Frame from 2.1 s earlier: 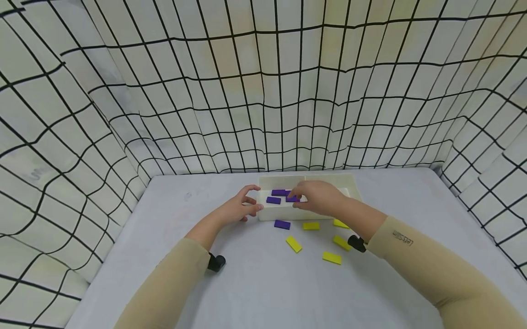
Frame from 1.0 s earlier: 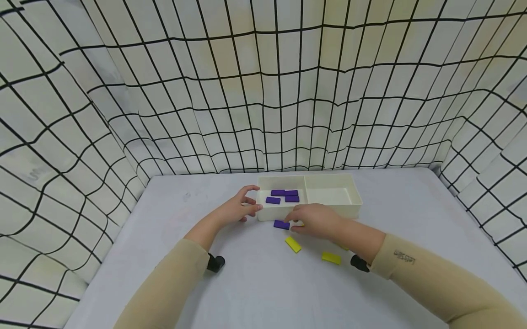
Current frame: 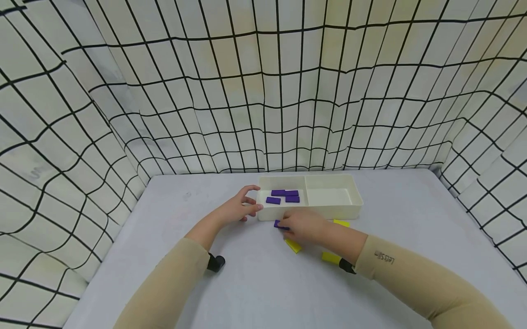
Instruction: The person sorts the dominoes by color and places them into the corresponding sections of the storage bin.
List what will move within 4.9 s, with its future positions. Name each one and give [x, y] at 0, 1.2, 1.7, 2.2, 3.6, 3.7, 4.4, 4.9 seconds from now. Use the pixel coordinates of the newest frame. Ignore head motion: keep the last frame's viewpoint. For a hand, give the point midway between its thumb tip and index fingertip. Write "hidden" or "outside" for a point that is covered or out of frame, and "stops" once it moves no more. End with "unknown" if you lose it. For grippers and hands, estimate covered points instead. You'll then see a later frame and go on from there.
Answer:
purple domino: [282, 225] [281, 229] [282, 227] [285, 216] [285, 192] [285, 192] [284, 193] [290, 194]
right hand: [271, 231] [268, 232] [268, 230] [272, 219] [273, 195] [273, 194] [274, 197] [271, 193]

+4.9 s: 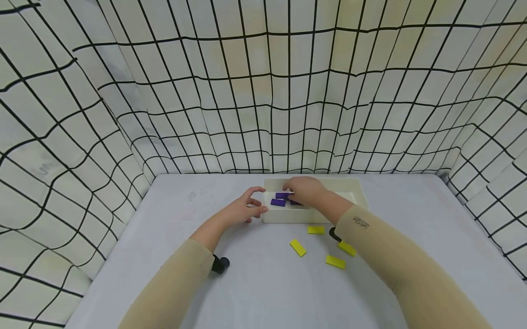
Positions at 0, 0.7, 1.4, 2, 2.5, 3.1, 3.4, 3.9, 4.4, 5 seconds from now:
yellow domino: [348, 228] [348, 228] [348, 228] [348, 228] [347, 228] [350, 232] [352, 233] [354, 228] [350, 209] [336, 196]
right hand: [276, 195] [286, 195] [314, 216] [341, 229] [335, 232] [338, 236] [340, 236] [342, 231] [339, 211] [324, 197]

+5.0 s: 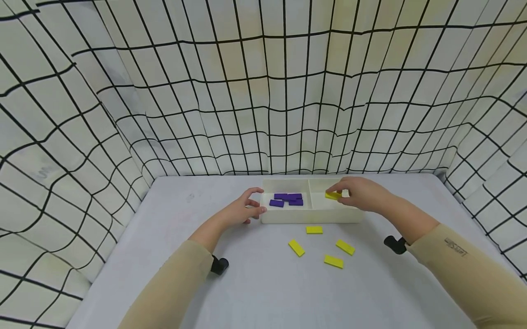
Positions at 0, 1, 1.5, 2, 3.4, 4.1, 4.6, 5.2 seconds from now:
yellow domino: [333, 196] [323, 196] stops
right hand: [322, 198] [311, 197] [308, 199] [309, 197] [326, 213] [332, 244] [330, 249] [330, 248]

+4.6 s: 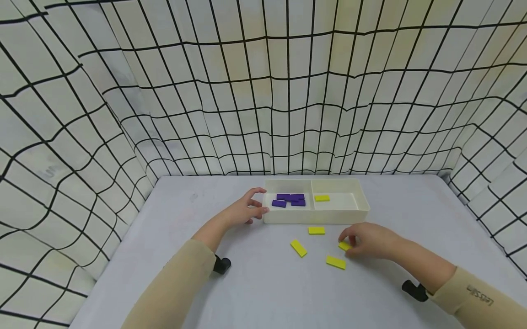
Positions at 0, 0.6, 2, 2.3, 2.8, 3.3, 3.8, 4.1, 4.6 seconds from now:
yellow domino: [346, 247] [346, 247] [345, 202] [343, 198] stops
right hand: [332, 249] [333, 249] [333, 203] [330, 199] [327, 199] [327, 199] [326, 197] [324, 196] [328, 193]

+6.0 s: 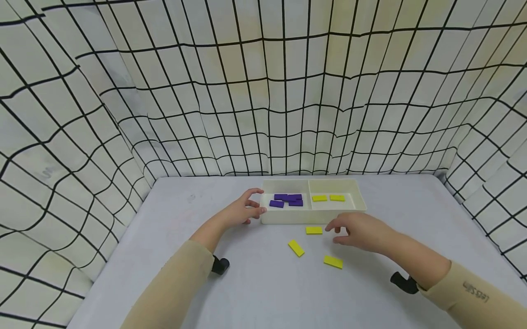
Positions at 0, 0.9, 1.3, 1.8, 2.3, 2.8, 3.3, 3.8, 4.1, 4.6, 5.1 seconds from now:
yellow domino: [333, 261] [331, 261] [331, 261] [333, 254] [340, 235] [341, 220] [337, 204] [330, 201] [324, 204] [322, 206] [320, 206]
right hand: [319, 238] [317, 263] [317, 263] [320, 255] [326, 237] [327, 221] [322, 205] [316, 202] [312, 205] stops

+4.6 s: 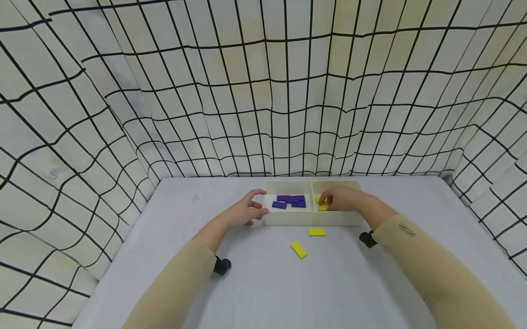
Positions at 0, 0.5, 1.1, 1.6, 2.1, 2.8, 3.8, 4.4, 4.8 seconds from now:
right hand: [313, 208] [310, 207] [313, 201] [320, 201] [322, 207] [320, 227] [304, 235] stops

